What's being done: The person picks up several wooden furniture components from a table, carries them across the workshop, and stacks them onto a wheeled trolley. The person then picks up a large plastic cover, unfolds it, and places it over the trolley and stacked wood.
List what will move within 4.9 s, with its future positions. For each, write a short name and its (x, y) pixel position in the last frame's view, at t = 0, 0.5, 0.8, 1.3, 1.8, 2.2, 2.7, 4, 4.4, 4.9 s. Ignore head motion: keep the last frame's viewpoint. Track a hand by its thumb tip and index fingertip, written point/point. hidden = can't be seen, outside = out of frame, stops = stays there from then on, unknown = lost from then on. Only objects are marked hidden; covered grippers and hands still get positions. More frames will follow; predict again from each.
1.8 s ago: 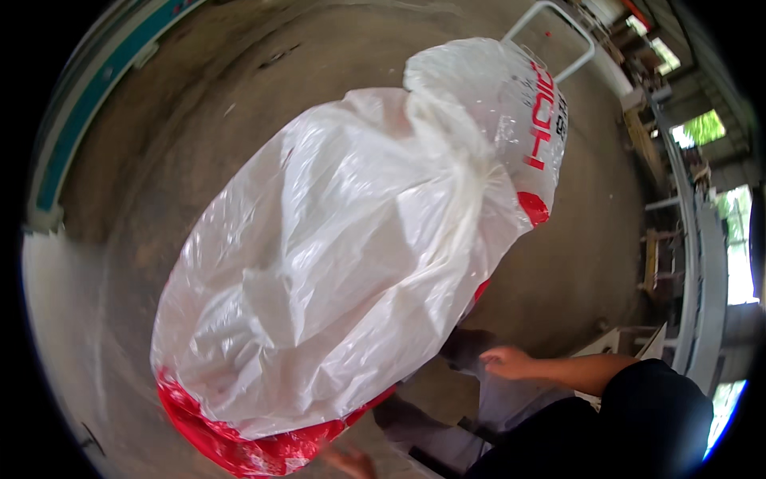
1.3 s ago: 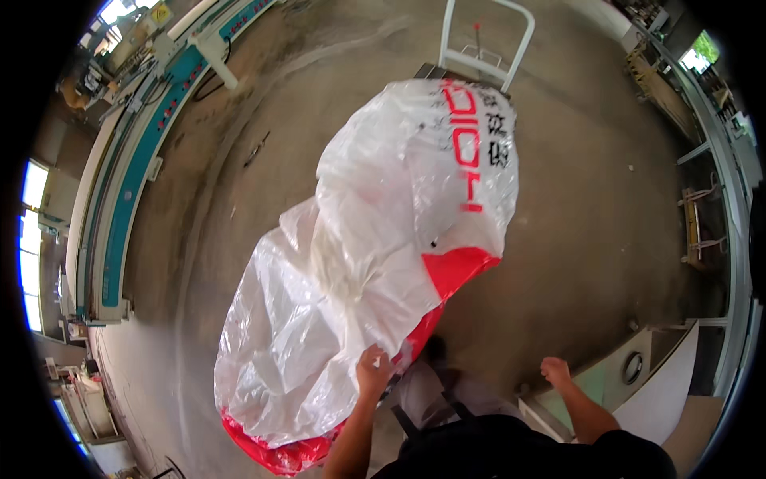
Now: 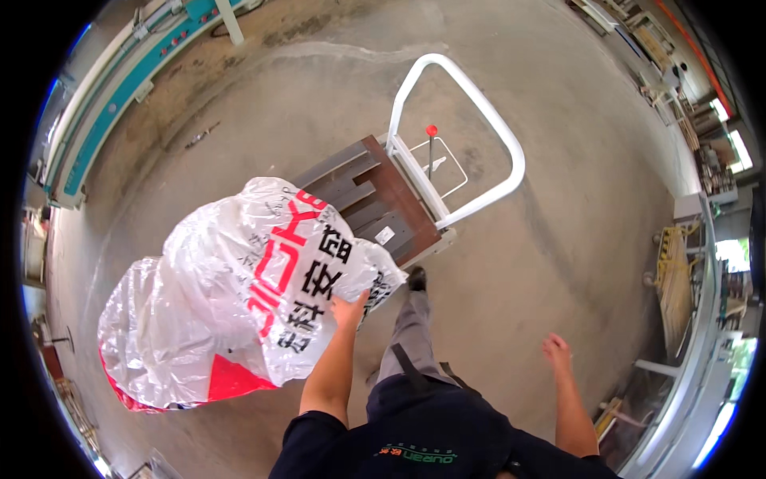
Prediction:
large white and red printed plastic cover: (233, 299) (239, 301) (238, 285) (263, 289) (297, 285) (299, 247) (324, 246) (340, 235) (338, 228) (347, 233)
left hand: (366, 296)/(332, 299) (347, 291)/(347, 296) (321, 261)/(313, 252) (387, 269)/(373, 260) (428, 257)/(415, 258) (423, 232)/(408, 242) (402, 260)/(398, 273) (421, 248)/(422, 267) (414, 215)/(413, 218) (442, 237)/(441, 237)
right hand: (549, 344)/(548, 339) (553, 276)/(549, 273) (523, 109)/(520, 111) (359, 177)/(358, 179) (314, 163)/(311, 167) (389, 130)/(375, 140) (347, 155)/(333, 150) (400, 193)/(390, 198) (402, 180)/(393, 177) (422, 203)/(416, 198)

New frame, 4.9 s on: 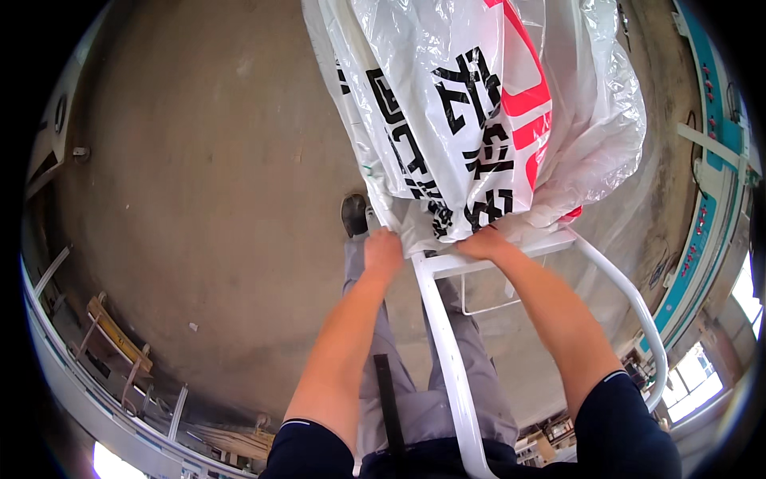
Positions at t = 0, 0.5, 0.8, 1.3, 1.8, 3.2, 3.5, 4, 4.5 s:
large white and red printed plastic cover: (479, 114) (485, 120) (491, 63) hidden hidden (674, 30) (652, 33) (631, 30) (633, 12)
wheeled trolley with white handle: (497, 256) (497, 256) (497, 256) (497, 256) (500, 249) (497, 249) (493, 250) (490, 234) (498, 235)
left hand: (393, 248)/(393, 245) (435, 250)/(425, 240) (454, 245)/(441, 226) (525, 408)/(517, 374) (533, 422)/(536, 411) (516, 418)/(516, 415) (517, 410)/(513, 410) (502, 396)/(495, 396) (517, 396)/(515, 391)
right hand: (456, 243)/(463, 235) (464, 250)/(466, 243) (470, 247)/(471, 234) (624, 372)/(621, 332) (628, 359)/(633, 354) (621, 356)/(628, 355) (622, 353)/(630, 350) (613, 342)/(621, 332) (613, 346)/(617, 338)

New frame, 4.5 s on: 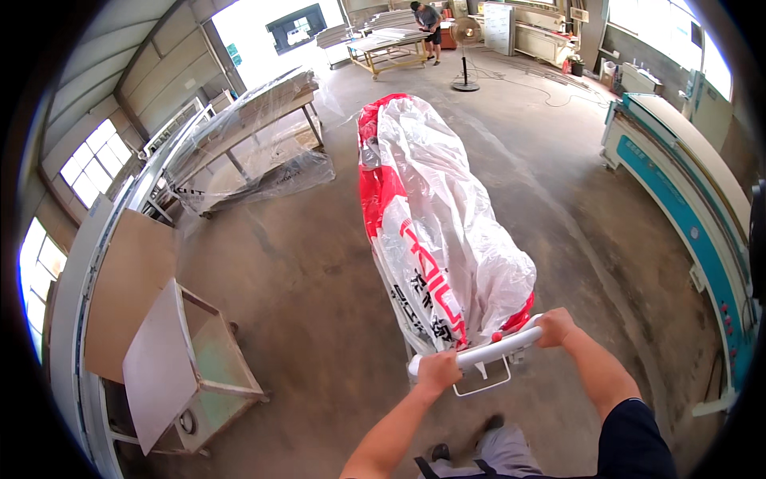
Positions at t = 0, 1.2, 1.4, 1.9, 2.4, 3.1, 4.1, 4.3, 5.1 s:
large white and red printed plastic cover: (437, 222) (435, 235) (440, 237) (437, 236) (437, 240) stops
wheeled trolley with white handle: (474, 352) (477, 350) (475, 350) (478, 348) (476, 347) (477, 348) (468, 354) (468, 352) (459, 357)
left hand: (456, 366)/(453, 363) (456, 370)/(452, 369) (454, 374)/(450, 371) (456, 376)/(450, 374) (453, 379)/(449, 379) (451, 380)/(446, 380) (434, 389)/(433, 384) (431, 388)/(429, 383) (421, 390)/(421, 386)
right hand: (540, 339)/(541, 334) (534, 343)/(535, 339) (531, 349)/(531, 343) (532, 350)/(532, 345) (526, 353)/(526, 348) (525, 354)/(525, 349) (509, 369)/(511, 365) (506, 371)/(507, 365) (494, 384)/(495, 380)

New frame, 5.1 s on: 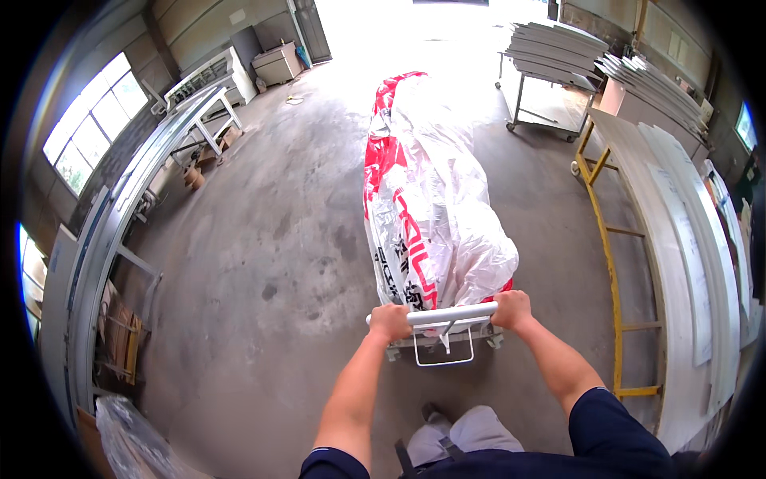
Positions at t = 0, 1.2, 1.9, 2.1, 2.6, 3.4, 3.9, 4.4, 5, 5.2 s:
large white and red printed plastic cover: (433, 198) (399, 221) (350, 185) (342, 196) (355, 152) (345, 114) (358, 95) (372, 85) (392, 79) (398, 78)
wheeled trolley with white handle: (440, 321) (394, 336) (327, 291) (313, 292) (307, 240) (291, 171) (303, 140) (321, 117) (344, 103) (347, 100)
left hand: (406, 323)/(404, 319) (359, 328)/(362, 324) (312, 280)/(315, 277) (298, 284)/(301, 282) (291, 238)/(292, 236) (282, 167)/(284, 166) (299, 136)/(301, 135) (316, 115)/(319, 115) (343, 101)/(344, 102) (346, 98)/(348, 99)
right hand: (499, 313)/(500, 309) (445, 340)/(449, 335) (375, 309)/(380, 307) (352, 317)/(355, 315) (326, 272)/(333, 273) (292, 189)/(295, 190) (300, 150)/(307, 151) (318, 123)/(323, 124) (341, 104)/(345, 104) (344, 100)/(347, 101)

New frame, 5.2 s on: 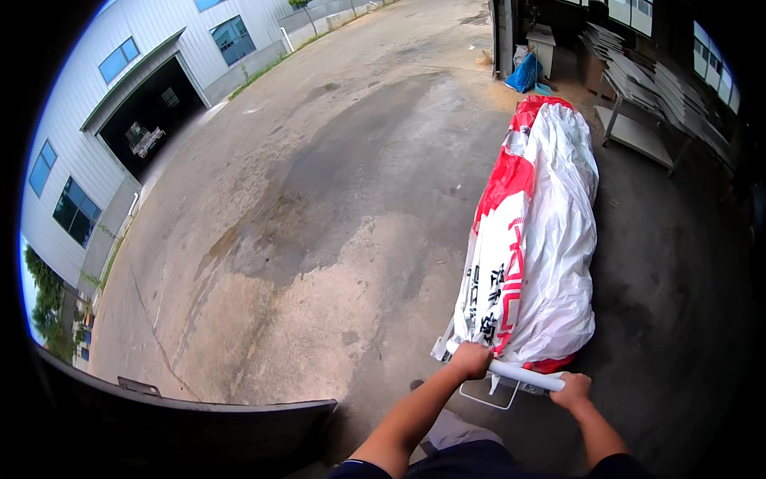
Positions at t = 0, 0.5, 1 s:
large white and red printed plastic cover: (533, 234) (505, 193) (497, 156)
wheeled trolley with white handle: (500, 369) (462, 319) (449, 253)
left hand: (479, 366)/(480, 363) (444, 312)/(445, 310) (424, 242)/(427, 243)
right hand: (554, 387)/(555, 380) (519, 347)/(523, 343) (501, 271)/(507, 270)

